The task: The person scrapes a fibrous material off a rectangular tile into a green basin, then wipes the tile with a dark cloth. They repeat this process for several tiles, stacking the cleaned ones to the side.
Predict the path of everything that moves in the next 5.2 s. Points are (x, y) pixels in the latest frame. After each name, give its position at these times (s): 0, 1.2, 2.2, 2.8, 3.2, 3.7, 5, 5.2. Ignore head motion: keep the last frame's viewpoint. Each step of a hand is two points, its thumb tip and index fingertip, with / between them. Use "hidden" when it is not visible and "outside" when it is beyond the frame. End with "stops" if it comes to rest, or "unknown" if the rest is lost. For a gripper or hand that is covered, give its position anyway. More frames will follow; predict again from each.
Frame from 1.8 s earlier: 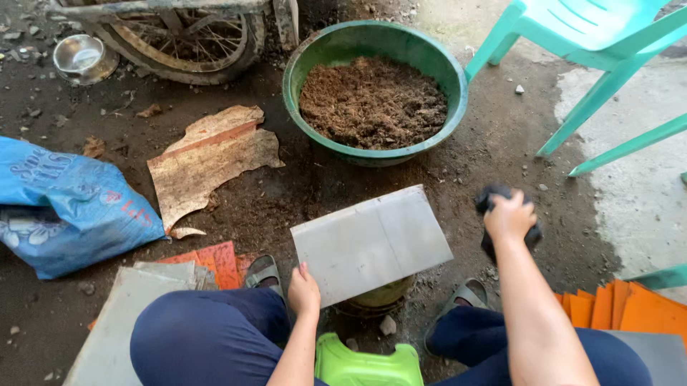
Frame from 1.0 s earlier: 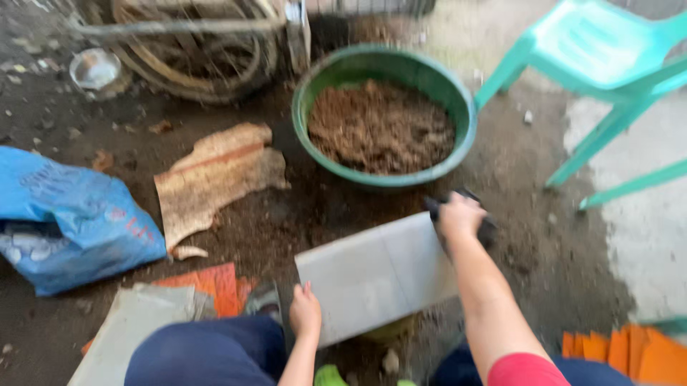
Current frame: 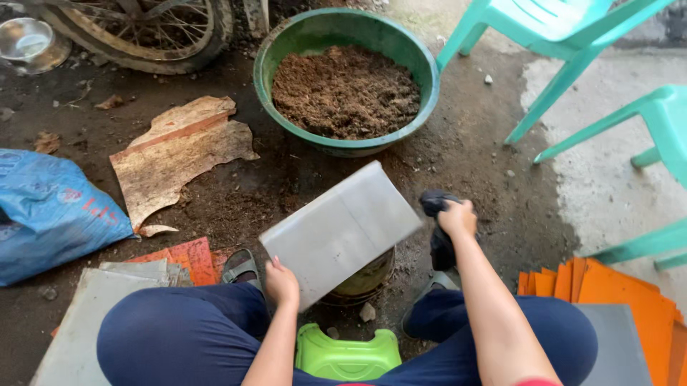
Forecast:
dark cloth: (440, 223) (395, 190) (425, 173) (418, 218) (449, 221) (349, 135) (419, 205) (465, 124)
gray rectangular tile: (341, 234) (337, 228) (342, 235) (338, 235) (345, 231) (366, 189) (338, 198) (360, 163)
left hand: (276, 248)/(279, 258) (291, 243)/(275, 237) (283, 247)/(273, 251) (281, 246)/(270, 252) (276, 209)/(277, 213) (287, 199)/(287, 193) (252, 213)/(247, 209) (279, 203)/(272, 199)
right hand: (443, 208)/(447, 196) (391, 201)/(381, 188) (403, 185)/(402, 183) (409, 229)/(402, 213) (452, 210)/(453, 193) (351, 185)/(338, 164) (431, 186)/(424, 171) (468, 136)/(454, 117)

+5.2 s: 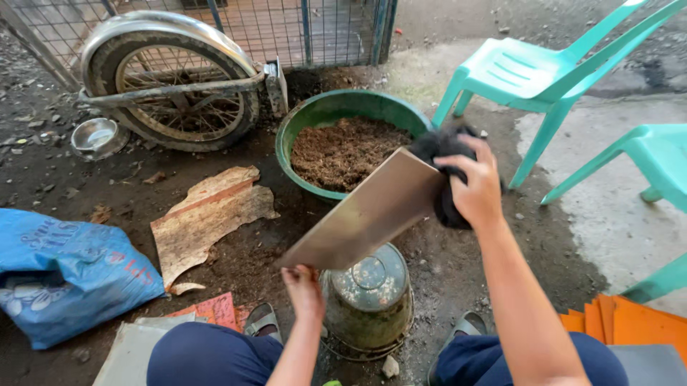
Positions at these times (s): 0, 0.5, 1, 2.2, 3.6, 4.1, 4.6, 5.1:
dark cloth: (451, 172) (417, 157) (420, 189) (462, 272) (399, 219) (432, 243) (463, 248) (418, 221)
gray rectangular tile: (365, 212) (364, 224) (342, 227) (365, 276) (352, 288) (354, 284) (365, 261) (366, 258)
left hand: (297, 253)/(290, 250) (334, 263)/(328, 259) (356, 191)/(349, 176) (314, 286)/(322, 284) (302, 299)/(302, 300) (293, 301)/(297, 303) (364, 319)/(362, 316) (314, 254)/(307, 245)
right hand: (456, 181)/(440, 167) (407, 186)/(399, 174) (430, 172)/(420, 161) (477, 260)/(483, 249) (386, 237)/(389, 225) (423, 249)/(421, 244) (467, 242)/(461, 223) (422, 233)/(411, 216)

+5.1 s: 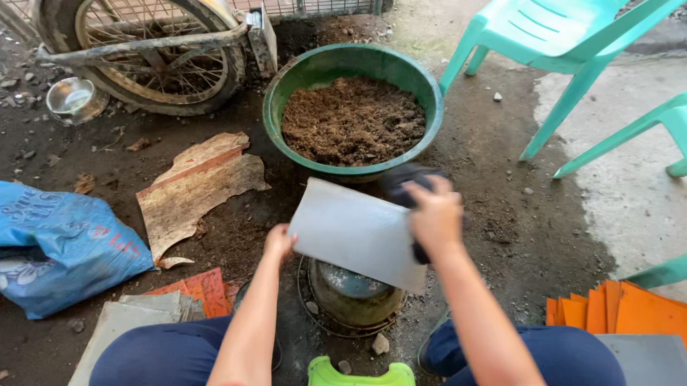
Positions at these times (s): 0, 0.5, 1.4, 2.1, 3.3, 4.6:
dark cloth: (416, 198) (343, 240) (405, 248) (309, 259) (396, 198) (395, 303)
gray rectangular tile: (360, 234) (351, 268) (344, 266) (355, 256) (356, 242) (438, 215)
left hand: (304, 229)/(297, 220) (309, 297)/(305, 289) (296, 286)/(299, 284) (284, 273)/(283, 267) (284, 252)/(285, 249) (350, 220)/(356, 213)
right hand: (420, 211)/(408, 192) (334, 256)/(329, 247) (389, 264)/(386, 256) (293, 277)/(287, 263) (395, 224)/(384, 210) (398, 252)/(413, 244)

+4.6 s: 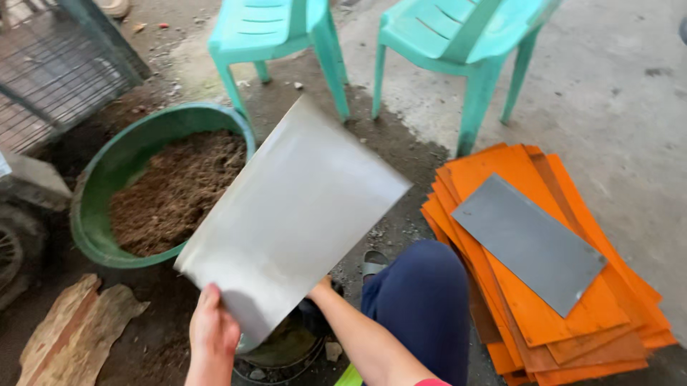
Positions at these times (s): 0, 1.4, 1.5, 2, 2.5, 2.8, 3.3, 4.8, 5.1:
dark cloth: (317, 311) (255, 276) (259, 271) (264, 263) (264, 261) (316, 237) (202, 276) (273, 209) (247, 205)
gray rectangular tile: (288, 220) hidden hidden hidden hidden hidden hidden hidden (432, 214)
gray rectangular tile: hidden outside outside outside outside outside (243, 297) (256, 302) (254, 298)
left hand: (211, 283)/(218, 271) outside outside outside outside outside (221, 360)/(222, 355) (194, 366)/(208, 371) (198, 363)/(210, 369)
right hand: (287, 270)/(297, 253) (259, 294)/(241, 290) (266, 294)/(249, 291) (273, 285)/(259, 282) (268, 274)/(250, 266) (306, 220)/(301, 207) (235, 291)/(210, 288) (271, 218)/(271, 209) (251, 231)/(249, 232)

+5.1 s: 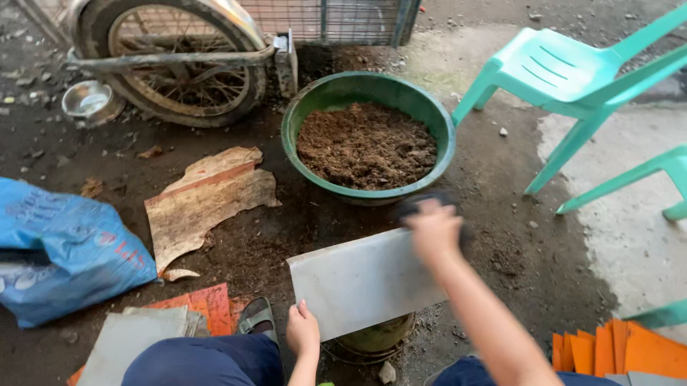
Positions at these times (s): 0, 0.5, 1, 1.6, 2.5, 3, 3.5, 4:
dark cloth: (429, 211) (464, 266) (476, 280) (484, 280) (383, 282) (406, 237) (443, 240) (342, 277)
gray rectangular tile: (370, 282) (365, 287) (360, 287) (386, 289) (358, 295) (352, 291) (361, 289) (392, 302)
left hand: (302, 293)/(302, 303) (273, 261)/(258, 263) (354, 321)/(314, 307) (325, 281)/(301, 260) (310, 306)/(296, 303) (295, 292)/(286, 287) (292, 292)/(282, 284) (312, 286)/(311, 282)
right hand: (415, 233)/(410, 231) (456, 263)/(453, 255) (483, 265)/(475, 247) (491, 267)/(484, 247) (370, 299)/(366, 292) (389, 264)/(390, 250) (433, 239)/(439, 230) (319, 294)/(317, 278)

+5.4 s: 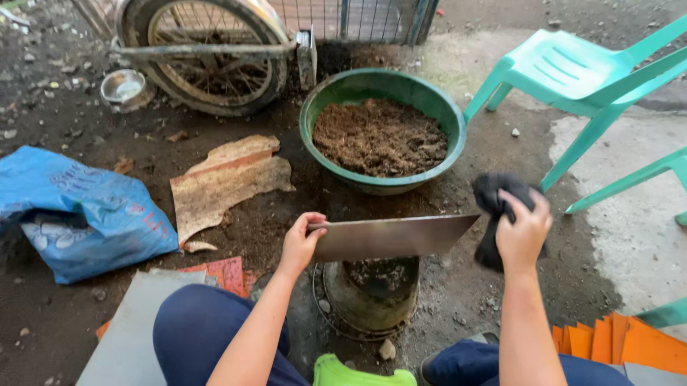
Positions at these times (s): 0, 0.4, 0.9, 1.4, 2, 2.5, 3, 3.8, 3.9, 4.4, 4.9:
dark cloth: (502, 214) (342, 215) (513, 239) (437, 267) (507, 160) (484, 179) (425, 241) (468, 286) (472, 282) (340, 242) (492, 276)
gray rectangular tile: (389, 238) (398, 234) (386, 232) (384, 236) (400, 210) (404, 212) (397, 208) (379, 257) (380, 254) (380, 249) (370, 260)
left hand: (323, 230)/(322, 221) (317, 230)/(315, 223) (322, 228)/(318, 225) (319, 232)/(316, 229) (352, 229)/(339, 214) (439, 173)/(431, 165) (416, 165)/(407, 166) (324, 269)/(330, 267) (312, 268)/(319, 264) (324, 274)/(325, 273) (319, 276)/(317, 269)
right hand: (504, 214)/(499, 191) (324, 229)/(321, 214) (517, 213)/(510, 197) (453, 240)/(452, 228) (474, 164)/(472, 154) (480, 164)/(475, 155) (442, 225)/(444, 206) (490, 274)/(495, 258) (495, 270)/(500, 254) (343, 256)/(332, 246) (476, 253)/(476, 247)

